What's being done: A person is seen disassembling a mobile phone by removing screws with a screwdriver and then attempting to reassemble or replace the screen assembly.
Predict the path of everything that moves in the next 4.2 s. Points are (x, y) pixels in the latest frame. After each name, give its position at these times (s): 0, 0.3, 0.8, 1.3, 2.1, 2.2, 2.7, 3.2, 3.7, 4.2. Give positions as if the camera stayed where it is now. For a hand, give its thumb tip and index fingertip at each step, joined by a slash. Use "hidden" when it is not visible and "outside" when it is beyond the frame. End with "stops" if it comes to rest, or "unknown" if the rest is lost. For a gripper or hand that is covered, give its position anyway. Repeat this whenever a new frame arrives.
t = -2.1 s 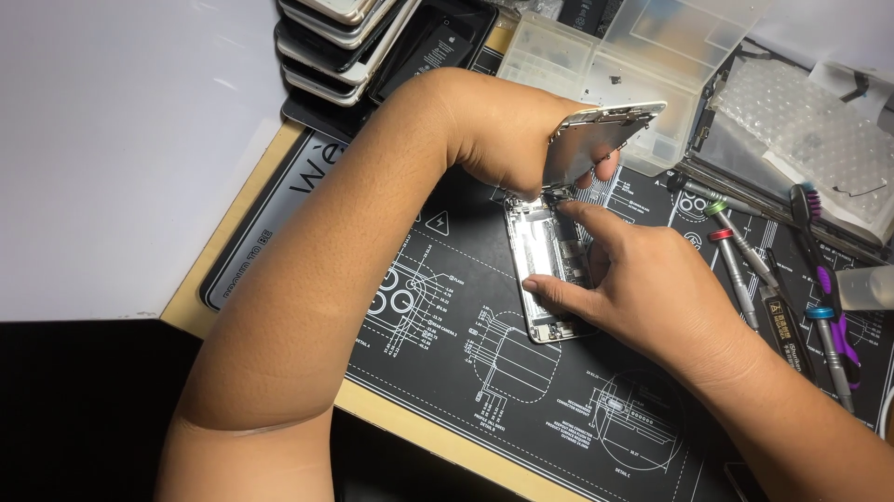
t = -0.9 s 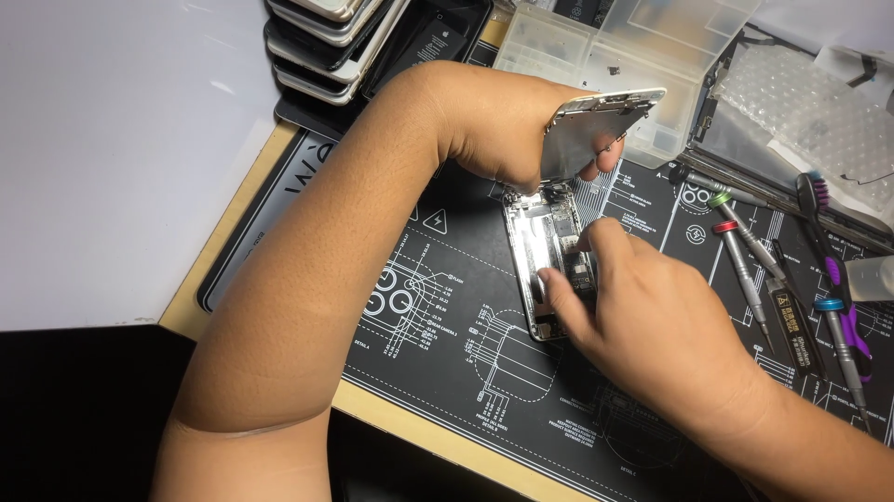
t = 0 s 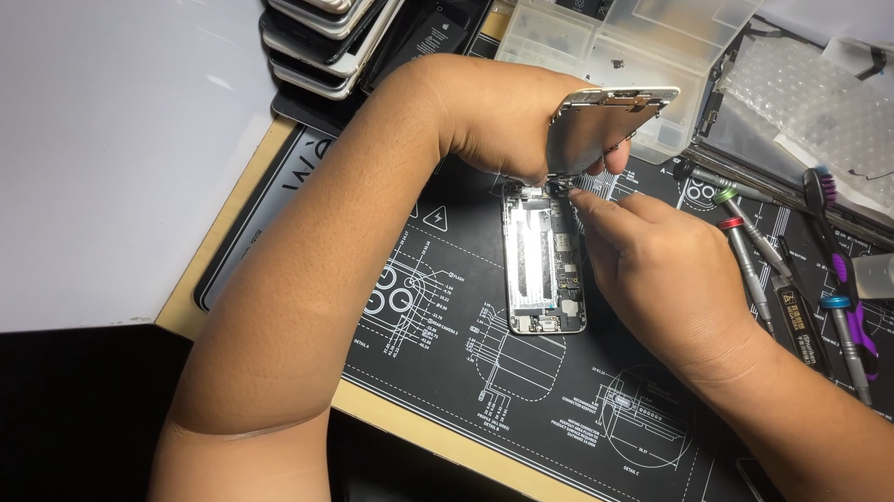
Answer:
right hand: (593, 222)/(576, 197) (590, 225)/(571, 201) (573, 224)/(566, 204) (570, 225)/(564, 207) (568, 225)/(562, 207) (568, 225)/(562, 208) (566, 227)/(563, 208) (569, 225)/(563, 206) stops

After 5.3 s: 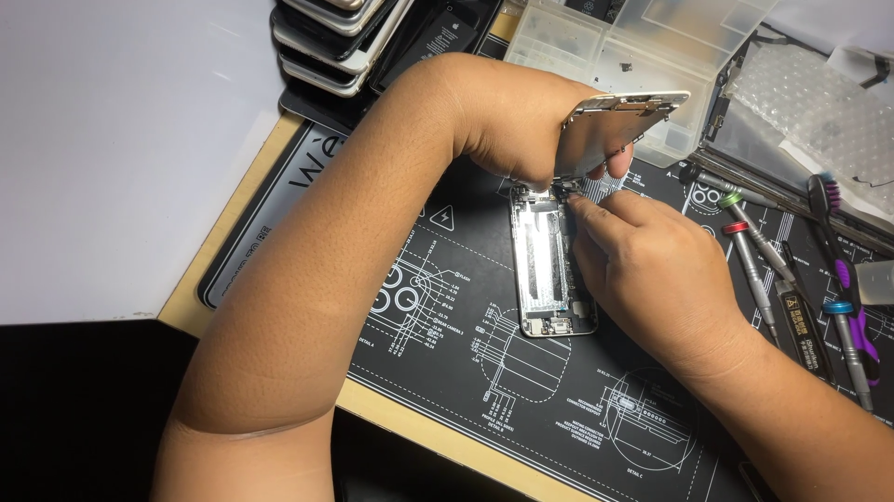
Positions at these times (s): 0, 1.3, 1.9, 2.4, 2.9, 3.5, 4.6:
right hand: (579, 228)/(573, 202) (576, 233)/(571, 209) (572, 233)/(567, 204) (575, 234)/(566, 205) (600, 219)/(584, 189) (593, 218)/(582, 193) (584, 232)/(566, 203)

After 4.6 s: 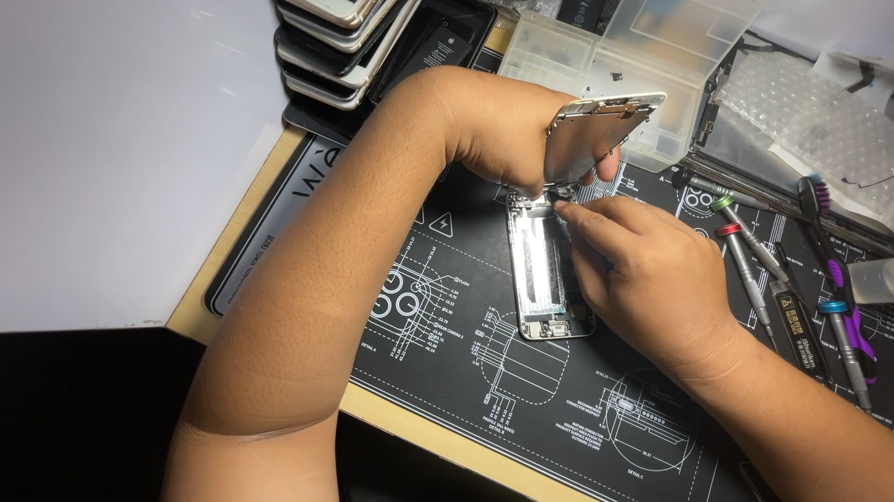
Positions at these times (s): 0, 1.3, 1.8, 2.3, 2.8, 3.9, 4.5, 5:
right hand: (580, 236)/(562, 208) (586, 229)/(569, 207) (581, 227)/(567, 213) (572, 228)/(562, 214) (574, 229)/(564, 216) (583, 249)/(569, 220) (588, 241)/(565, 215) (597, 241)/(584, 199)

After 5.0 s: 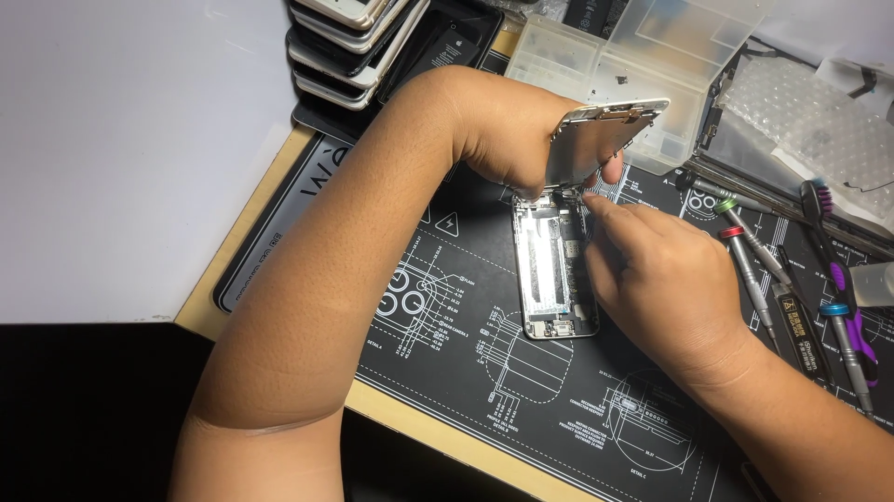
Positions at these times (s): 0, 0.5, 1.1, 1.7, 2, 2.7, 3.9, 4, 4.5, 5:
right hand: (601, 242)/(589, 200) (589, 245)/(578, 221) (602, 235)/(577, 200) (597, 235)/(585, 204) (595, 231)/(582, 214) (593, 237)/(583, 217) (598, 243)/(574, 219) (594, 238)/(577, 215) (593, 246)/(572, 221) (600, 239)/(569, 219)

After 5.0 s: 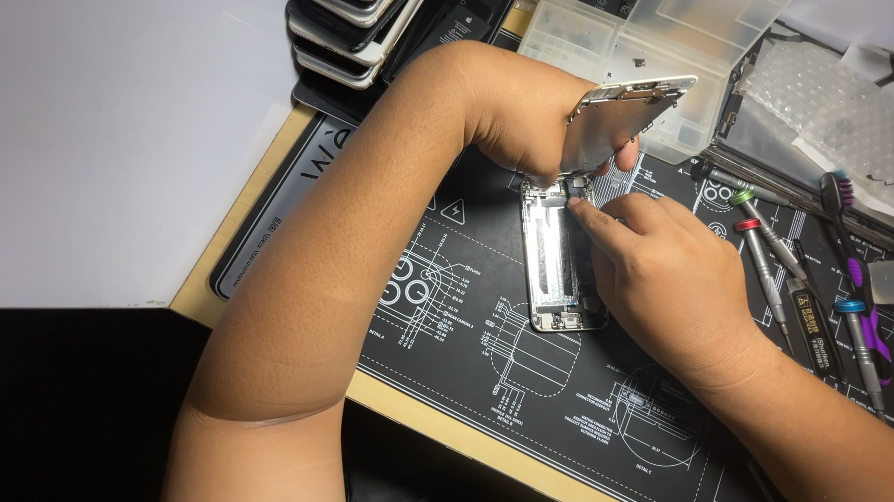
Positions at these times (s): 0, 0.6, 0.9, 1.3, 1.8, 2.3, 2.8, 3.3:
right hand: (611, 230)/(579, 209) (603, 228)/(582, 207) (610, 232)/(582, 203) (608, 232)/(581, 207) (598, 231)/(583, 209) (607, 235)/(583, 208) (602, 229)/(585, 207) (593, 229)/(585, 208)

